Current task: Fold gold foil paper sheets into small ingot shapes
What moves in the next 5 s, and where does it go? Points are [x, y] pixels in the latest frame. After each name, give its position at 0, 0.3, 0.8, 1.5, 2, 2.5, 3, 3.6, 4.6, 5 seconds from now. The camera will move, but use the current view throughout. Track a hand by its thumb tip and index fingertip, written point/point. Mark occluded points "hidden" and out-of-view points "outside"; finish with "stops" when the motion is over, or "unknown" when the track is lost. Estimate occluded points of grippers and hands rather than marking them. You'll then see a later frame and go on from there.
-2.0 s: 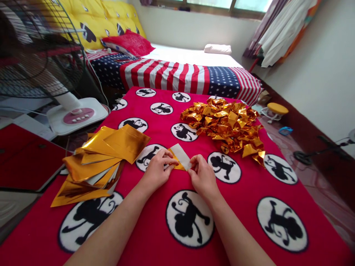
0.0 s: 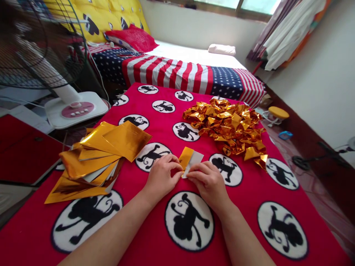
right hand: [190, 175]/[186, 177] [190, 171]/[189, 174] [191, 170]/[192, 174] [190, 171]/[191, 174] [191, 172]/[192, 176] [191, 170]/[192, 174] [191, 169]/[192, 173] [192, 169]/[193, 172] [188, 170]/[186, 160] [169, 177]/[176, 152]

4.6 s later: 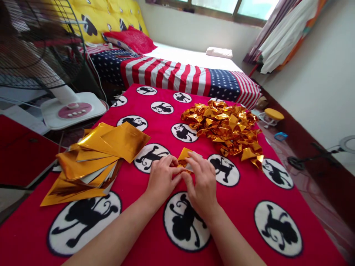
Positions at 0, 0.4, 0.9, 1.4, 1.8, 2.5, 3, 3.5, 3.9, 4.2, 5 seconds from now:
small folded gold foil sheet: [186, 158] [190, 156] [187, 164] [193, 169] [186, 172] [177, 173] [175, 182] [181, 181] [187, 180] [187, 176] [187, 175]
left hand: [184, 174]/[186, 172] [182, 173]/[183, 175] [183, 174]/[187, 172] [179, 168]/[180, 161] [175, 161]/[177, 162] [168, 158]/[169, 160] [171, 161]/[172, 165] [192, 165]/[196, 167] [185, 178]/[192, 180] [183, 192]/[183, 192] [182, 184]/[180, 188]
right hand: [186, 171]/[184, 160] [168, 178]/[175, 153] [188, 151]/[188, 140] [200, 155]/[202, 156] [196, 160]/[197, 161] [190, 167]/[190, 172] [190, 172]/[184, 167] [196, 185]/[187, 189] [194, 189]/[188, 192] [193, 189]/[188, 191] [191, 185]/[194, 191]

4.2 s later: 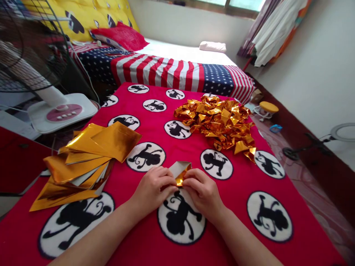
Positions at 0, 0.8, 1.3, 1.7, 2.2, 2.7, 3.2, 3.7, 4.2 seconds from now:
left hand: [177, 188]/[177, 188] [175, 180]/[174, 184] [172, 179]/[171, 184] [172, 179]/[171, 185] [172, 178]/[170, 185] [174, 181]/[181, 178] stops
right hand: [186, 184]/[181, 187] [185, 181]/[188, 187] [184, 180]/[188, 187] [184, 179]/[188, 186] [184, 179]/[188, 186] [185, 180]/[188, 182] [187, 184]/[185, 187] [193, 187]/[188, 187] [184, 189]/[179, 184]

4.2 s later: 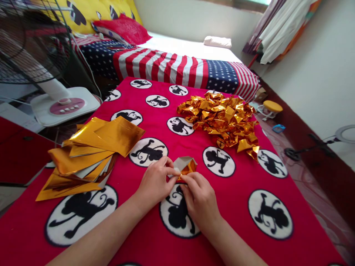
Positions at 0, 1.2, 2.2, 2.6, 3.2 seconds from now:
small folded gold foil sheet: [185, 168] [174, 166] [175, 163] stops
left hand: [177, 176]/[181, 176] [162, 174]/[174, 178] [173, 172]/[170, 174] [171, 171]/[169, 172] [170, 171]/[170, 171]
right hand: [186, 185]/[181, 179] [179, 179]/[179, 176] [181, 178]/[178, 177] stops

